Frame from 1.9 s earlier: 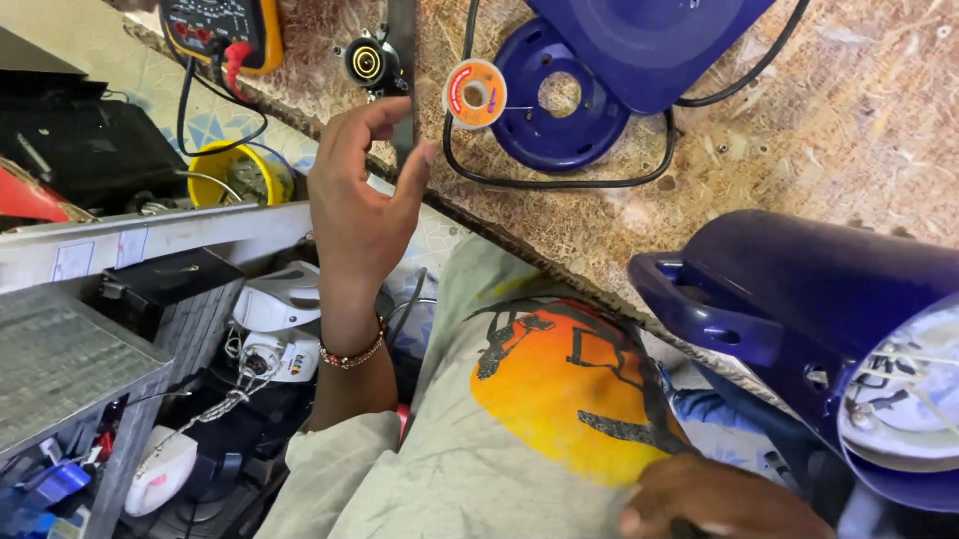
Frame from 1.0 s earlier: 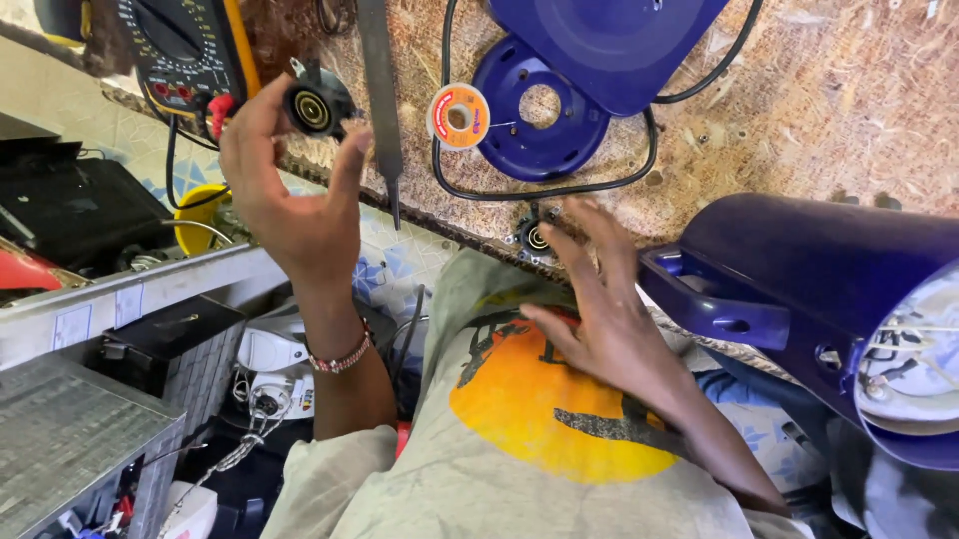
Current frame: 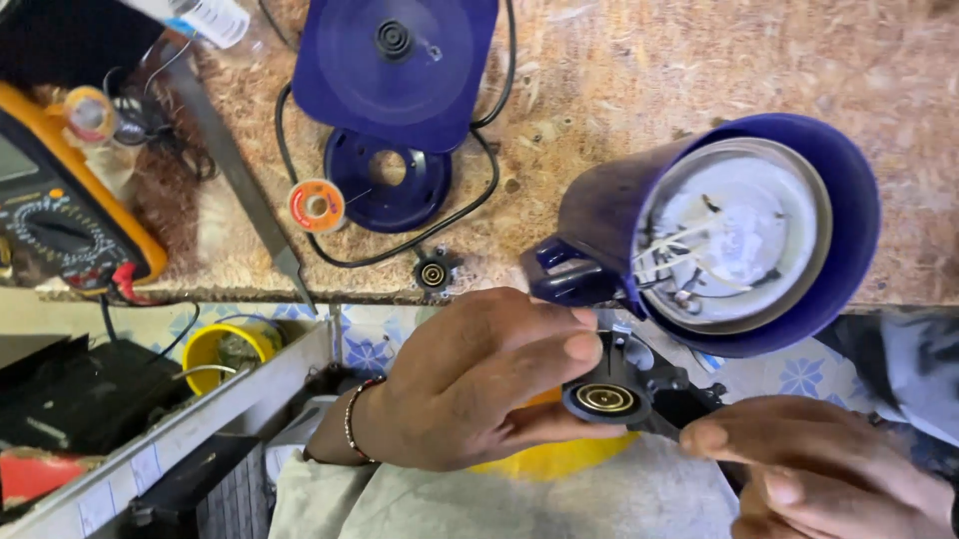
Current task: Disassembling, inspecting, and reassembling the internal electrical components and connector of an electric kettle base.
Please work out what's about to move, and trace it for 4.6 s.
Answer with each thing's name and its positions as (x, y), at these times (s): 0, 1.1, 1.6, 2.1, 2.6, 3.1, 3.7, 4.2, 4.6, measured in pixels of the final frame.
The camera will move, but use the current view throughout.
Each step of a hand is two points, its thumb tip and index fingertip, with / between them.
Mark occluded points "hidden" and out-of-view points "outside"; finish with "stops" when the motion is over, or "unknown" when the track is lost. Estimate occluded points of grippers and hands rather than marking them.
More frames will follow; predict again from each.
larger black kettle connector with brass rings: (607, 397) (900, 230) (863, 244) (837, 219) (872, 246) (856, 236) (825, 235) (843, 228) (811, 244)
left hand: (612, 432)/(582, 344) (768, 322)/(769, 240) (750, 273)/(762, 210) (781, 198)/(767, 193) (792, 219)/(793, 193) (735, 272)/(736, 253) (702, 275)/(699, 254) (713, 270)/(696, 257) (709, 267)/(684, 259)
right hand: (744, 528)/(741, 455) (815, 277)/(931, 194) (801, 290)/(889, 232) (796, 308)/(900, 196) (840, 311)/(854, 228) (811, 295)/(843, 220) (802, 300)/(788, 225) (823, 288)/(808, 220) (810, 295)/(804, 231)

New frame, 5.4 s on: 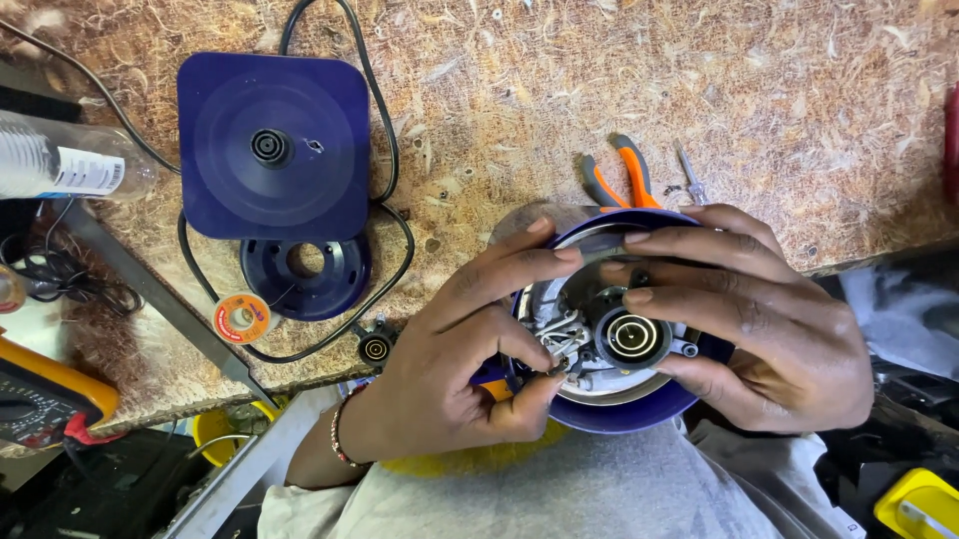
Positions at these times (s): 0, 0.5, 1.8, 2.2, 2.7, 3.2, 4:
larger black kettle connector with brass rings: (631, 335) (630, 334) (627, 328) (634, 329) (638, 320) (664, 314) (638, 317)
right hand: (658, 368)/(641, 301) (656, 367)/(643, 301) (634, 383)/(619, 301) (631, 373)/(626, 305) (630, 364)/(623, 287) (650, 377)/(666, 280) (616, 366)/(639, 282)

